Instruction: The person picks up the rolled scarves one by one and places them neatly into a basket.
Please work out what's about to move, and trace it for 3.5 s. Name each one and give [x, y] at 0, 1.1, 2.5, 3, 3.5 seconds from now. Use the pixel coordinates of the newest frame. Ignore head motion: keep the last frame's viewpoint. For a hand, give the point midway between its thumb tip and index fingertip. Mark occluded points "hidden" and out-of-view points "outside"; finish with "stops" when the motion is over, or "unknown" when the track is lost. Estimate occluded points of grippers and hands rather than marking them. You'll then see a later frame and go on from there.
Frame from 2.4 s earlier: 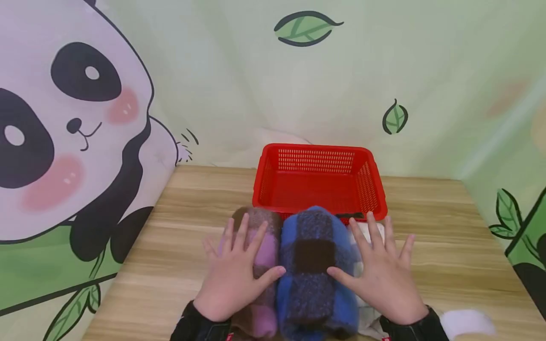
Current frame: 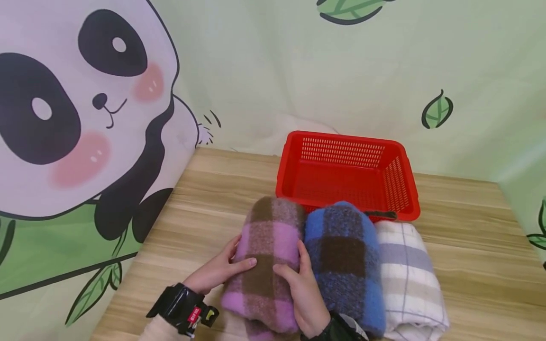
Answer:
pink and brown plaid rolled scarf: [265, 263] [254, 265] [252, 263] [250, 264] [248, 258]
left hand: [249, 239] [233, 243] [230, 245] unknown
right hand: [285, 244] [275, 250] [275, 255] [272, 257] [274, 252]

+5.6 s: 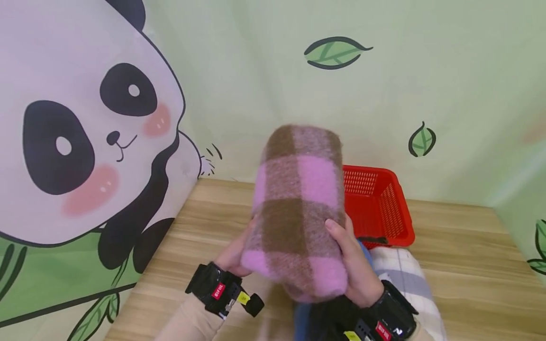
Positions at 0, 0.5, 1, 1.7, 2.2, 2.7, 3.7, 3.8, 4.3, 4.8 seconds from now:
pink and brown plaid rolled scarf: [298, 209] [302, 202] [303, 194] [306, 176] [308, 168] [317, 157] [314, 166] [312, 168] [308, 180] [306, 187]
left hand: [251, 256] [271, 218] [276, 195] unknown
right hand: [322, 207] [323, 201] [318, 194] [318, 172] [321, 161] [328, 151] [326, 166] [325, 168] [320, 175] [317, 179]

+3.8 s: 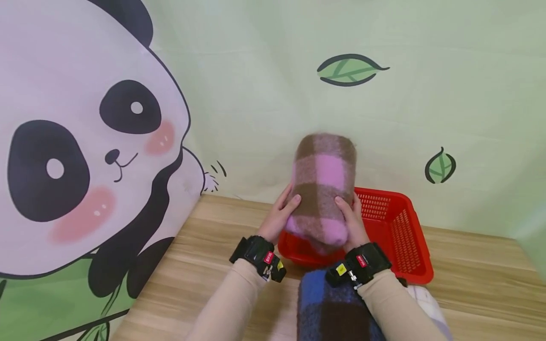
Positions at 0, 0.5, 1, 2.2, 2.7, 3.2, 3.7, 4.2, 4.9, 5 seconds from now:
pink and brown plaid rolled scarf: [322, 190] [316, 202] [314, 209] [314, 212] stops
left hand: [292, 188] [289, 195] [288, 201] [293, 203] [294, 187] [300, 190] [303, 196] stops
right hand: [335, 190] [329, 197] [326, 201] [325, 206] [329, 191] [323, 192] [322, 196] [321, 201] [329, 187] [332, 184]

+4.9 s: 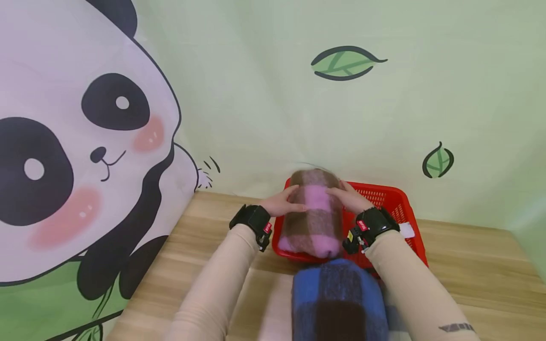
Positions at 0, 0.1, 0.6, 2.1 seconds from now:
left hand: [297, 194] [297, 195] [300, 203] [306, 289]
right hand: [324, 183] [328, 180] [347, 190] [379, 295]

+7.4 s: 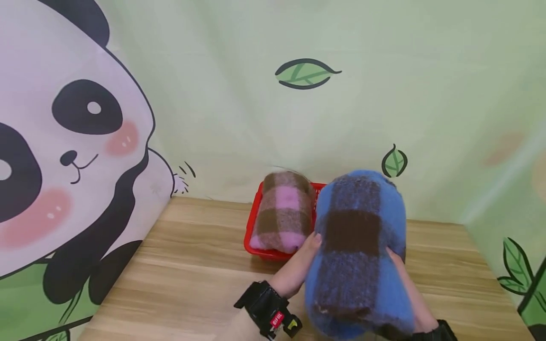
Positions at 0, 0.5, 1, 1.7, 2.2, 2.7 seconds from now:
blue and dark brown plaid rolled scarf: [358, 250] [360, 231] [361, 213] [353, 198] stops
left hand: [315, 225] [315, 211] [328, 196] [323, 186] stops
right hand: [379, 242] [377, 224] [367, 206] [357, 194] stops

